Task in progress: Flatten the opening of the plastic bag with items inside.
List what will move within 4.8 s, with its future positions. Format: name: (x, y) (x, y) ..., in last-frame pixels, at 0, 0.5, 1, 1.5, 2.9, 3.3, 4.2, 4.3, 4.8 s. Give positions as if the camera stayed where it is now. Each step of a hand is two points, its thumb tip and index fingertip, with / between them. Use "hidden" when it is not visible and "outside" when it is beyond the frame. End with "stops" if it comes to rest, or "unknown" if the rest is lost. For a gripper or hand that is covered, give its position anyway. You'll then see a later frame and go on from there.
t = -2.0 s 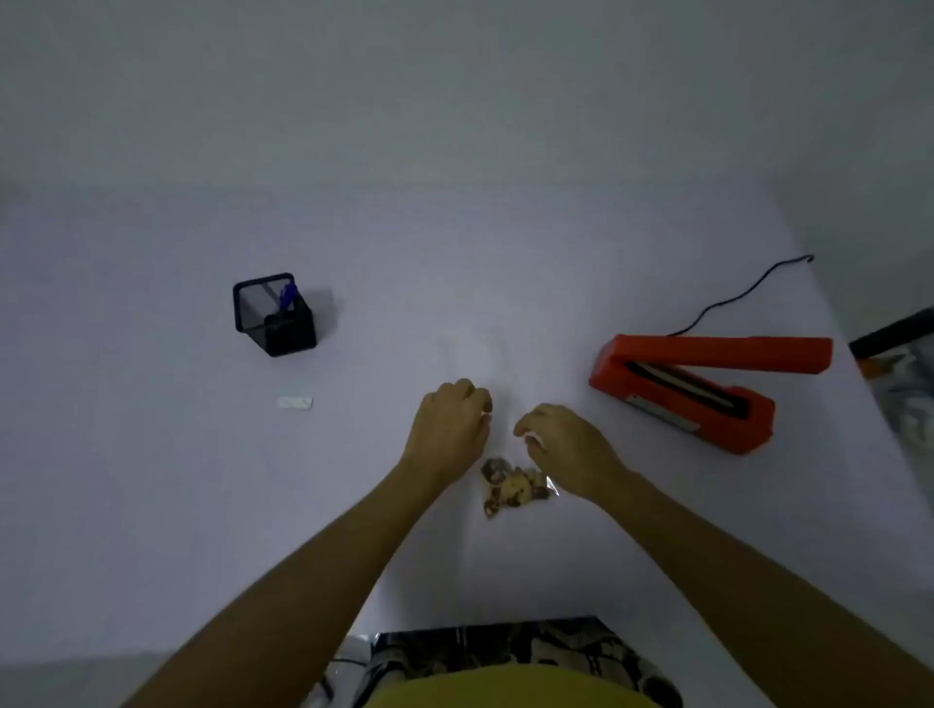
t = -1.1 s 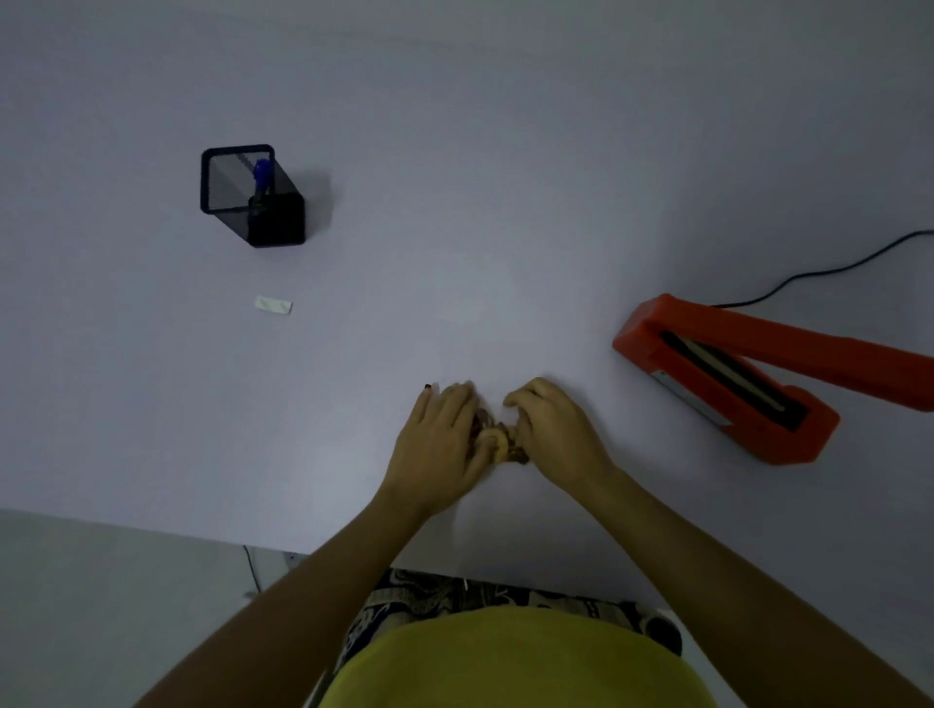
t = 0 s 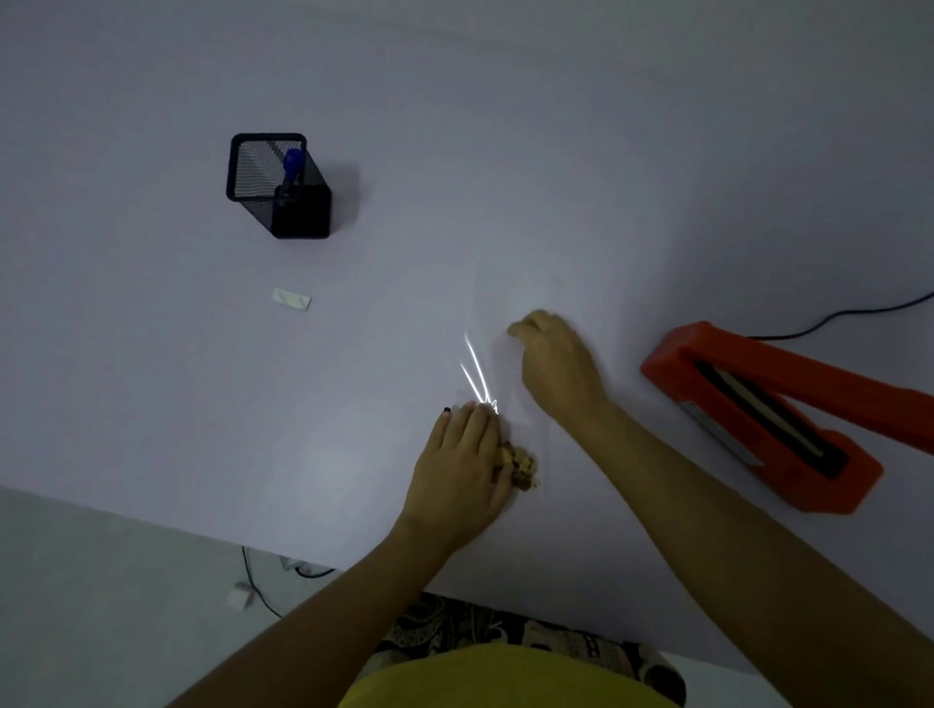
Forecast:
left hand: (507, 462)/(494, 422) (507, 460)/(492, 420) (495, 461)/(482, 416) (483, 459)/(472, 414) (481, 460)/(469, 413) (491, 456)/(462, 404) (495, 457)/(486, 419) (500, 451)/(489, 414) (495, 449)/(488, 409)
right hand: (548, 351)/(521, 335) (490, 373)/(466, 366) (499, 294)/(481, 272) (497, 286)/(501, 261) (445, 359)/(451, 309) (493, 297)/(501, 258) (479, 352)/(468, 317) (494, 319)/(480, 288) (473, 381)/(446, 353)

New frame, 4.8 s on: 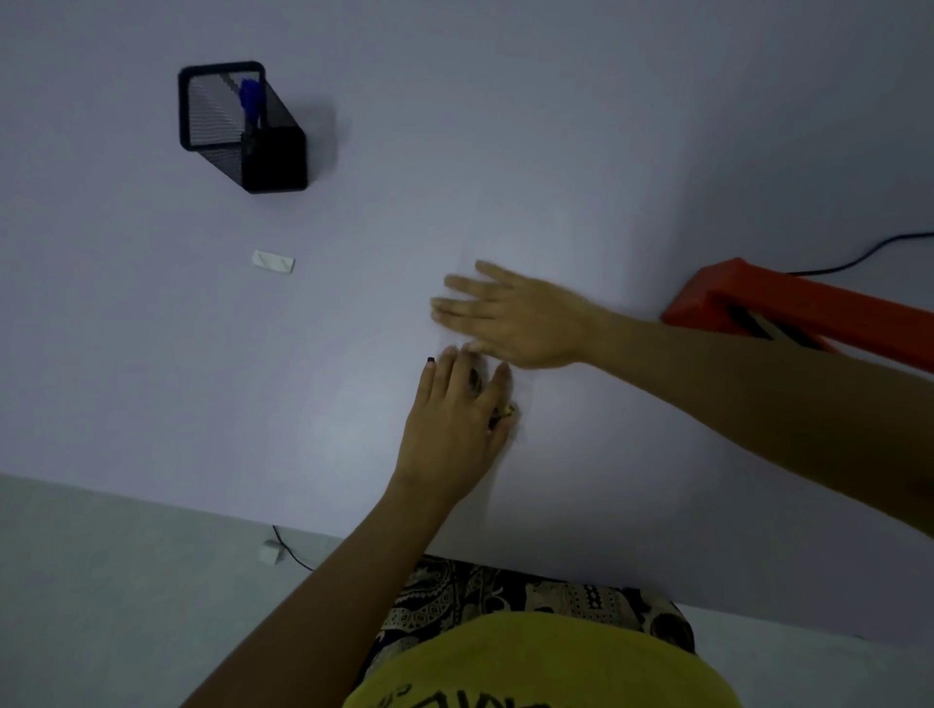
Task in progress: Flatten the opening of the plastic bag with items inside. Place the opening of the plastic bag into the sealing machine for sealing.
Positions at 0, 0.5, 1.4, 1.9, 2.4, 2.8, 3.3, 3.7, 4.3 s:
clear plastic bag with brown pieces: (496, 347) (494, 351) (492, 337) (489, 351) (505, 346) (566, 407) (707, 477) (723, 485) (725, 480)
left hand: (505, 412)/(496, 369) (505, 422)/(495, 377) (509, 418)/(493, 372) (462, 332)/(446, 308) (486, 317)/(491, 332) (538, 371)/(546, 387) (713, 420)/(715, 441) (735, 401)/(741, 417) (762, 391)/(745, 409)
right hand: (478, 341)/(448, 311) (493, 325)/(467, 285) (545, 372)/(522, 336) (541, 386)/(519, 344) (545, 346)/(551, 309) (671, 372)/(648, 372) (804, 479)/(783, 472) (830, 464)/(811, 458) (819, 449)/(800, 448)

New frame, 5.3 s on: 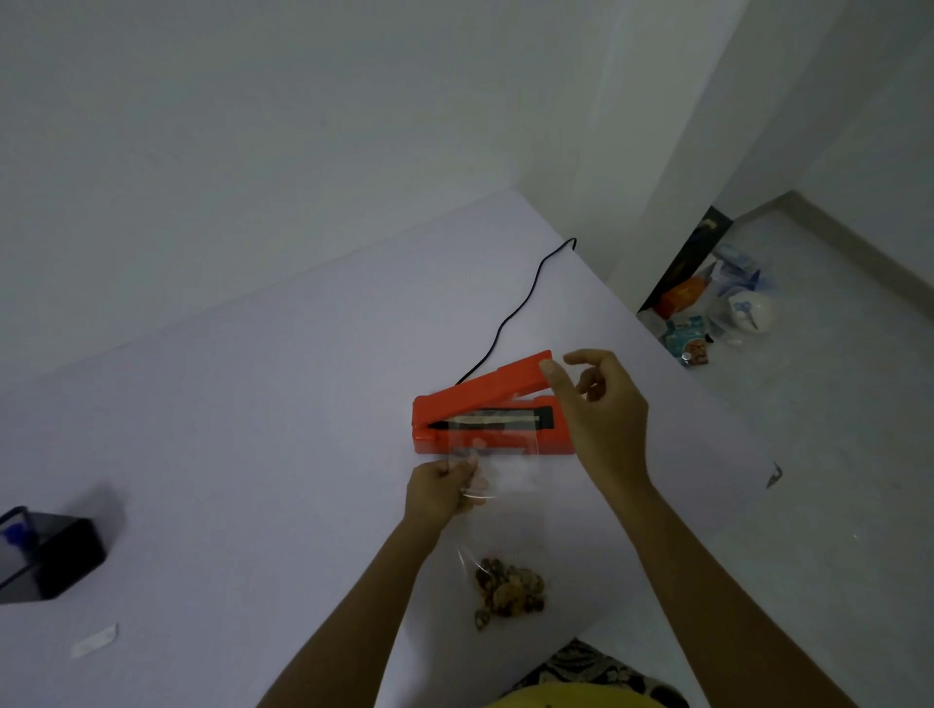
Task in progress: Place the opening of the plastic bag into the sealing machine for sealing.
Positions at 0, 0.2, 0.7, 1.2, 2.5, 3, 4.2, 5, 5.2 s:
left hand: (470, 458)/(478, 474) (469, 459)/(477, 473) (468, 458)/(476, 473) (467, 457)/(475, 472) (466, 512)/(470, 505) (465, 513)/(471, 505) (447, 439)/(428, 408) (398, 427)/(405, 389) (428, 453)/(430, 396)
right hand: (551, 364)/(565, 364) (558, 367)/(565, 372) (574, 380)/(577, 386) (577, 389)/(577, 395) (571, 403)/(602, 414) (572, 402)/(604, 413) (571, 401)/(596, 416) (541, 463)/(543, 479) (529, 461)/(523, 465)

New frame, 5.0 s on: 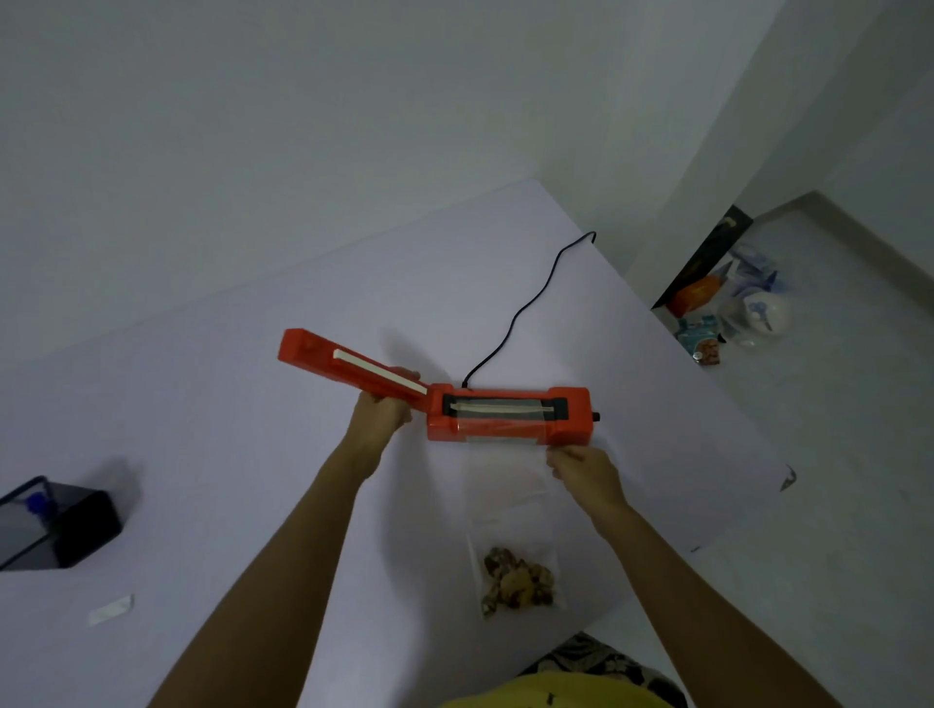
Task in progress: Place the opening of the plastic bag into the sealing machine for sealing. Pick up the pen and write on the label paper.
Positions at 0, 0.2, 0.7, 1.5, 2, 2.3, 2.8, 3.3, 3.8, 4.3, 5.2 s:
clear plastic bag with brown pieces: (511, 514) (509, 509) (508, 499) (480, 470) (460, 476) (386, 520) (315, 554) (315, 562) stops
red heat sealing machine: (504, 412) (503, 411) (500, 410) (494, 407) (484, 409) stops
left hand: (412, 415)/(420, 377) (442, 442)/(445, 386) (463, 435)/(452, 400) (461, 433)/(444, 409) (431, 495)/(444, 495) (357, 546)/(369, 553) (278, 572)/(266, 561) (277, 591)/(274, 548) (43, 605)/outside outside outside
right hand: (553, 457)/(554, 473) (542, 454)/(535, 458) (535, 429)/(527, 439) (514, 421)/(506, 423) (477, 416)/(469, 424) (399, 455)/(394, 458) (323, 479)/(333, 453) (329, 551)/(348, 541) (18, 529)/(13, 482) outside outside

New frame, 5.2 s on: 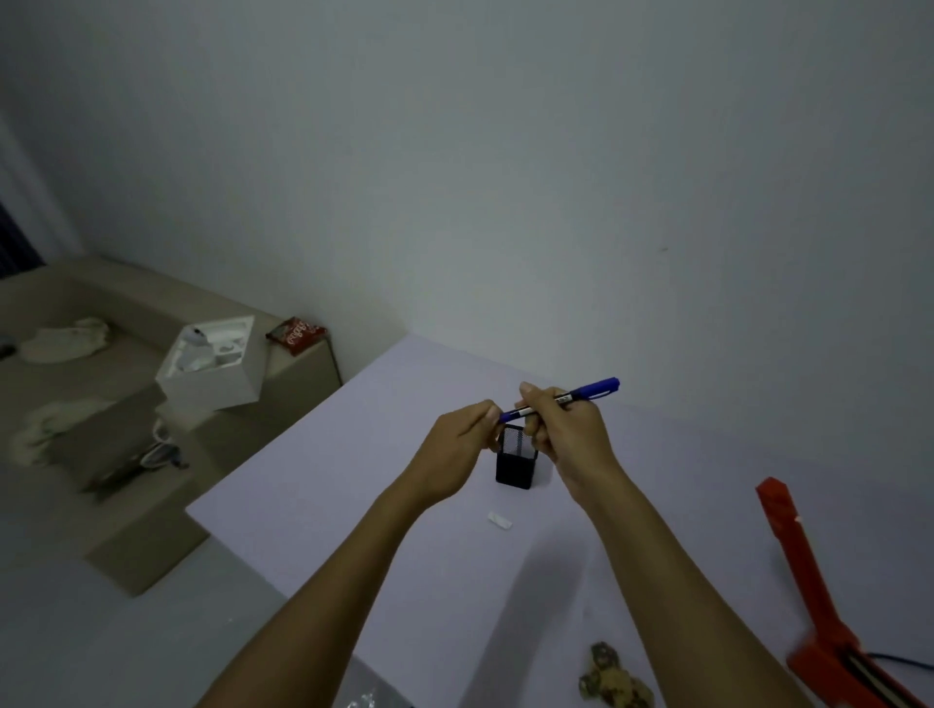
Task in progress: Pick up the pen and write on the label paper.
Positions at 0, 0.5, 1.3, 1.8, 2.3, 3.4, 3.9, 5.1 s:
blue marker pen: (560, 400) (588, 376) (599, 435) (509, 534) (496, 554) (507, 522) (512, 441) (518, 520)
small blue pen cap: (505, 418) (402, 403) (450, 479) stops
left hand: (494, 406)/(495, 441) (403, 406)/(401, 409) (452, 478)/(444, 479) (445, 471)/(442, 471) (462, 497)/(472, 499) (498, 507)/(503, 502) (497, 441)/(510, 439) (499, 514)/(506, 506)
right hand: (525, 388)/(523, 408) (554, 361)/(548, 369) (577, 422)/(568, 419) (497, 534)/(503, 527) (498, 570)/(493, 553) (495, 515)/(499, 517) (504, 443)/(495, 434) (513, 516)/(515, 513)

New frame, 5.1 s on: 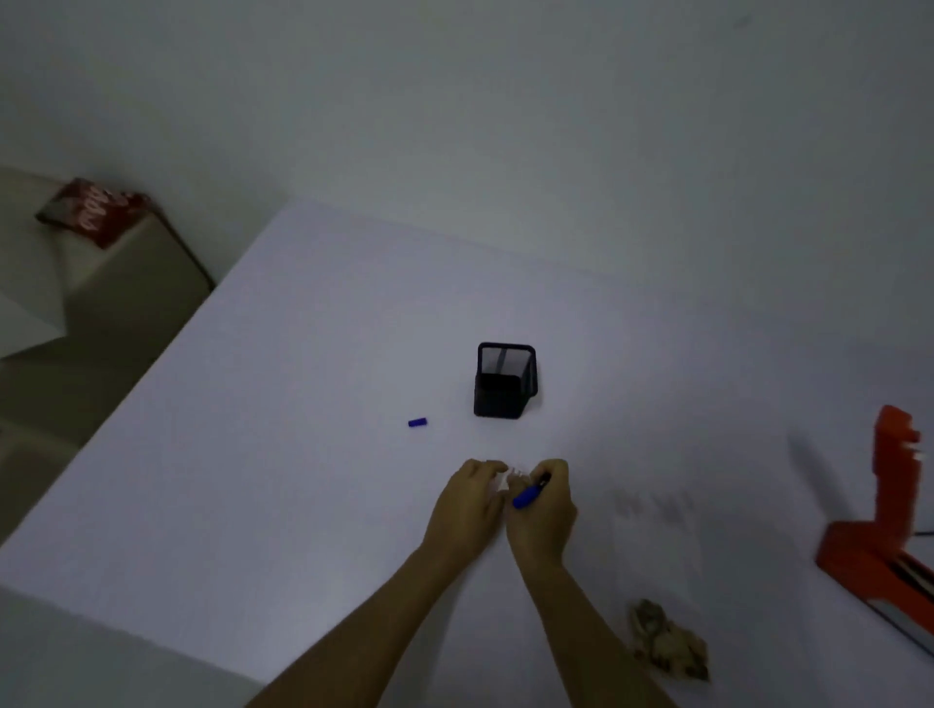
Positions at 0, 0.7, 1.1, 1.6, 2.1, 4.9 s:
blue marker pen: (533, 491) (524, 487) (519, 485) (538, 491) (539, 474) (546, 475)
small white label paper: (515, 474) (497, 479) (488, 482) stops
left hand: (504, 483)/(507, 465) (493, 518)/(498, 484) (490, 513)/(493, 494) (488, 514)/(492, 493) stops
right hand: (523, 482)/(530, 484) (516, 485)/(514, 484) (503, 454)/(504, 445) (492, 452)/(502, 471) (500, 458)/(507, 476) (508, 460)/(511, 475)

